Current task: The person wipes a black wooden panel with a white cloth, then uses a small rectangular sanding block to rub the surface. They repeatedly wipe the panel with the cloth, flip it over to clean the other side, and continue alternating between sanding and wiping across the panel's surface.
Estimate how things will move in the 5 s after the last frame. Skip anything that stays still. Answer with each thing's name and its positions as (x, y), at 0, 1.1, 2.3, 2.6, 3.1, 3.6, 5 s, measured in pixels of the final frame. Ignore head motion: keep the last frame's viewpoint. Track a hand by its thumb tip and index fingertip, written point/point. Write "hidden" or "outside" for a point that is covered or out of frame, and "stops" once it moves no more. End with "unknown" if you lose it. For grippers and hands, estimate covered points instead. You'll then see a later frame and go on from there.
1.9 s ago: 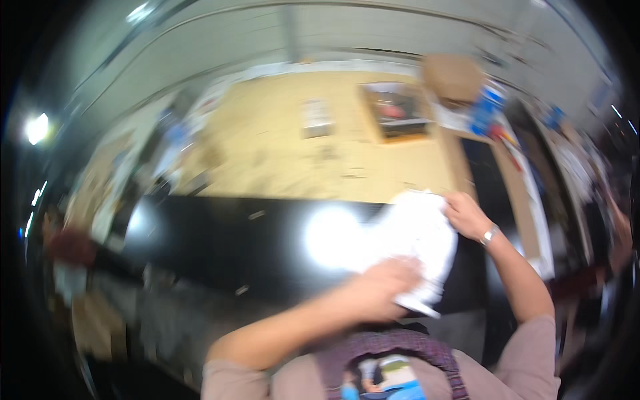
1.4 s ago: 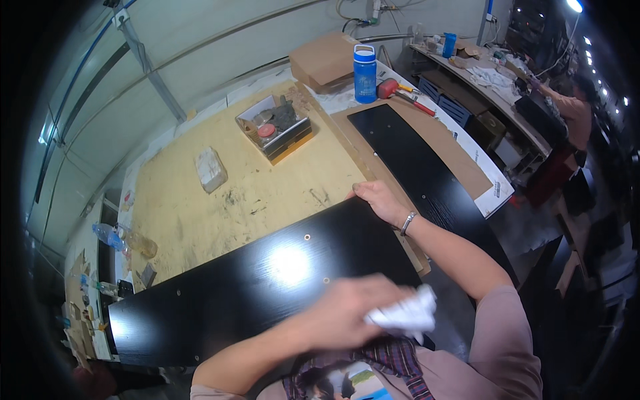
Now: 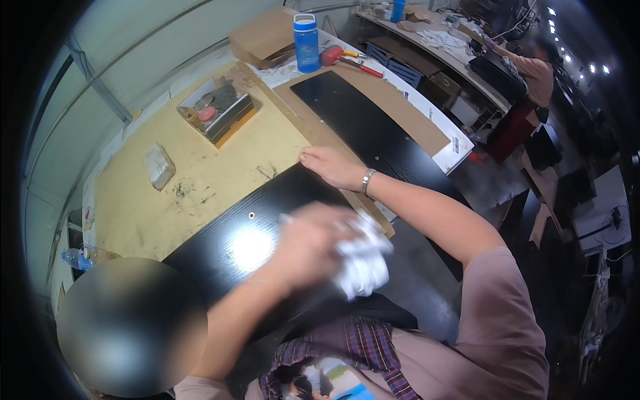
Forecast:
white cloth: (358, 255) (355, 271) (247, 310) (134, 370) (102, 344) (91, 339) (120, 337)
left hand: (343, 263)/(363, 238) (331, 299)/(359, 265) (251, 329)/(233, 309) (149, 382)/(138, 374) (110, 350)/(99, 341) (97, 338)/(91, 328) (142, 334)/(124, 315)
right hand: (297, 159)/(299, 168) (289, 162)/(295, 173) (193, 226)/(201, 221) (175, 241)/(195, 236) (143, 274)/(165, 271) (144, 272)/(164, 271) (139, 276)/(161, 276)

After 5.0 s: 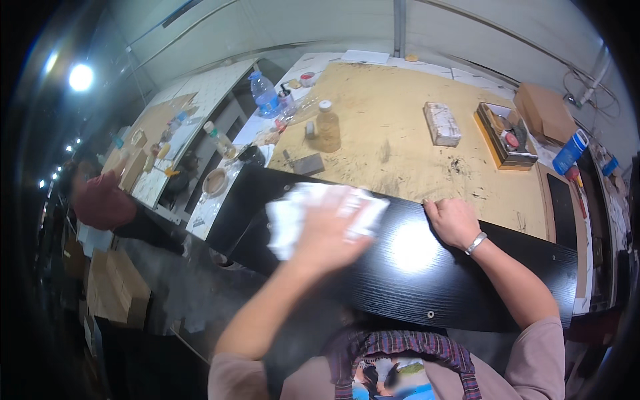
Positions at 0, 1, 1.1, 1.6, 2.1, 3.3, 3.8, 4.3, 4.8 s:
white cloth: (315, 215) (344, 239) (282, 212) (306, 213) (359, 229) (557, 253) (497, 310) (544, 258) (534, 257)
thin loose thread: hidden (283, 192) hidden hidden hidden hidden hidden (391, 289) hidden
left hand: (366, 243)/(356, 206) (383, 266)/(390, 233) (333, 227)/(319, 190) (351, 243)/(344, 201) (359, 197)/(354, 168) (315, 187)/(310, 174) (445, 231)/(458, 230) (333, 293)/(334, 314) (263, 313)/(261, 313)
right hand: (425, 201)/(438, 220) (427, 198)/(439, 219) (424, 199)/(434, 219) (425, 199)/(435, 219) (391, 216)/(395, 200) (540, 259)/(548, 253) (504, 308)/(498, 277) (578, 252)/(565, 232) (537, 270)/(549, 256)

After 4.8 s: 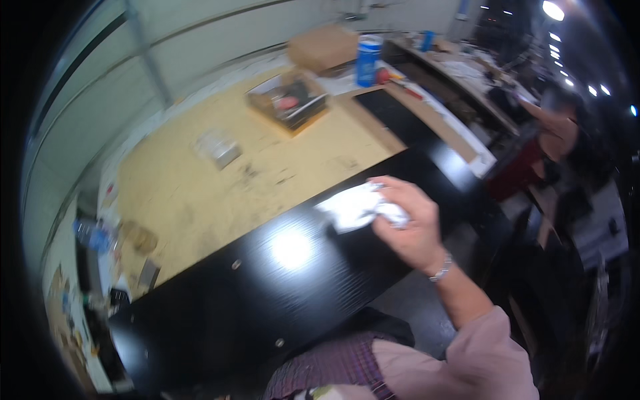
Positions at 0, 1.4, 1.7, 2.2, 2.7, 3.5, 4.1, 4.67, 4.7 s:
white cloth: (360, 207) (189, 289) (186, 298) (169, 310) (159, 315) stops
flat gray sanding pad: (149, 274) (149, 274) (149, 274) (149, 274) (149, 274) (149, 274) (138, 262) (118, 295) (118, 296)
left hand: outside (155, 373)/(157, 371) (154, 366)/(151, 366) (122, 360)/(121, 356) (122, 294)/(126, 294) (123, 292)/(127, 293) (142, 274)/(138, 260) (121, 311)/(117, 294) (121, 311)/(116, 294)
right hand: (376, 216)/(378, 193) (208, 316)/(190, 297) (204, 329)/(189, 307) (186, 336)/(170, 321) (176, 340)/(161, 326) (179, 343)/(162, 328) (181, 348)/(164, 333) (178, 346)/(160, 330) (177, 345)/(159, 330)

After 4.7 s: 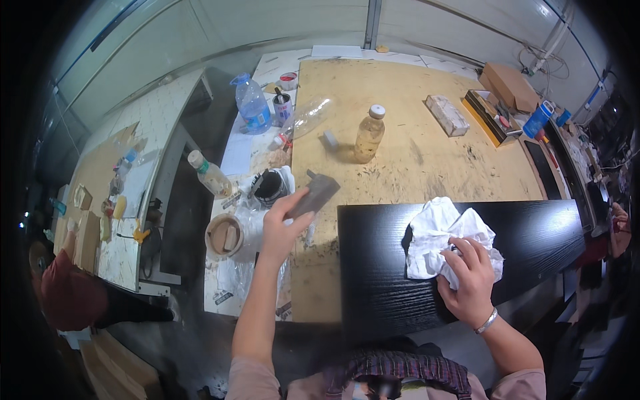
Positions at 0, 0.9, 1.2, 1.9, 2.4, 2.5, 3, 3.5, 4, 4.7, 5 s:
white cloth: (450, 240) (446, 240) (443, 238) (438, 243) (451, 252) (430, 247) (215, 359) (250, 333) (267, 324) (348, 274) (353, 310)
flat gray sanding pad: (316, 195) (294, 289) (319, 228) stops
small black and white sanding block: (259, 263) (259, 263) (259, 263) (267, 247) (499, 230) (508, 214) (369, 300) (342, 275) (357, 207) (390, 171) (390, 170)
left hand: (310, 217)/(305, 191) (304, 301)/(275, 286) (320, 245)/(304, 226) (277, 265)/(262, 251) (462, 280)/(465, 227) (456, 293)/(468, 247) (212, 369)/(187, 348) (244, 337)/(229, 322) (267, 334)/(252, 314) (344, 275)/(341, 268) (348, 310)/(347, 304)
right hand: (444, 277)/(446, 254) (439, 276)/(442, 254) (436, 276)/(441, 255) (430, 296)/(434, 260) (499, 247)/(486, 225) (512, 229)/(498, 206) (386, 299)/(370, 291) (366, 272)/(345, 269) (373, 205)/(360, 190) (394, 177)/(390, 171) (396, 173)/(392, 167)

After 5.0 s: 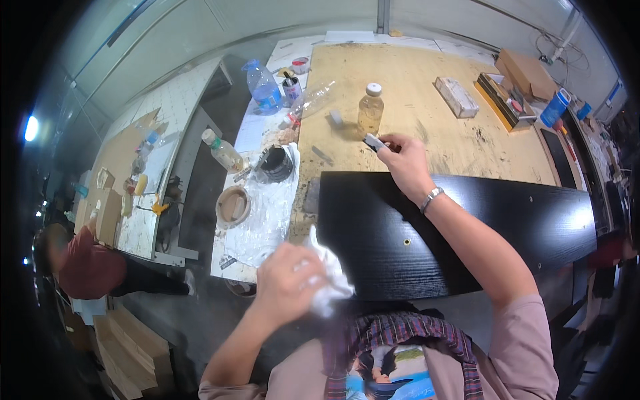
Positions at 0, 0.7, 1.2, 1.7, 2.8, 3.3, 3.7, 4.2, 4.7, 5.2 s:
white cloth: (326, 274) (268, 263) (262, 250) (253, 229) (526, 197) (531, 194) (532, 192) (528, 191) stops
small black and white sanding block: (375, 143) (347, 173) (411, 171) (493, 171) (579, 182) (580, 191) (576, 195) (576, 205) (581, 260) (585, 255)
left hand: (323, 274)/(320, 267) (267, 263)/(260, 254) (256, 254)/(248, 244) (233, 227)/(231, 217) (526, 204)/(524, 186) (531, 201)/(530, 184) (531, 199)/(531, 183) (527, 195)/(528, 182) stops
right hand: (380, 147)/(379, 141) (349, 186)/(352, 175) (413, 179)/(421, 181) (491, 174)/(495, 184) (582, 183)/(581, 185) (582, 192)/(581, 190) (580, 199)/(577, 193) (582, 211)/(580, 203) (586, 261)/(591, 253) (590, 255)/(594, 250)

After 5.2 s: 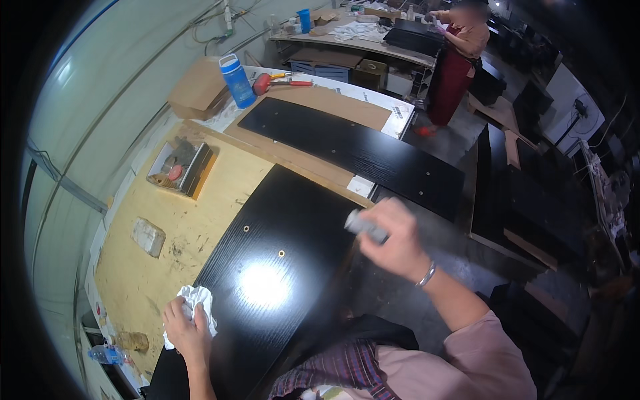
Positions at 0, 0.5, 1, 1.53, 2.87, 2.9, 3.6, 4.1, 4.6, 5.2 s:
white cloth: (192, 312) (192, 310) (168, 352) (149, 391) outside outside outside outside (210, 393) outside
black wooden panel: (258, 298) (258, 298) (256, 293) (234, 328) (222, 345) stops
small black and white sanding block: (366, 227) (304, 324) (306, 330) outside outside outside outside outside hidden hidden
left hand: (196, 308)/(181, 301) (196, 304)/(183, 298) (166, 351)/(154, 342) (146, 394)/(140, 386) outside outside outside outside (215, 380)/(212, 367) (232, 394)/(205, 373)
right hand: (364, 231)/(363, 218) (313, 329)/(302, 321) (299, 342)/(294, 333) outside outside outside outside outside (232, 298)/(224, 276) (239, 298)/(223, 277)

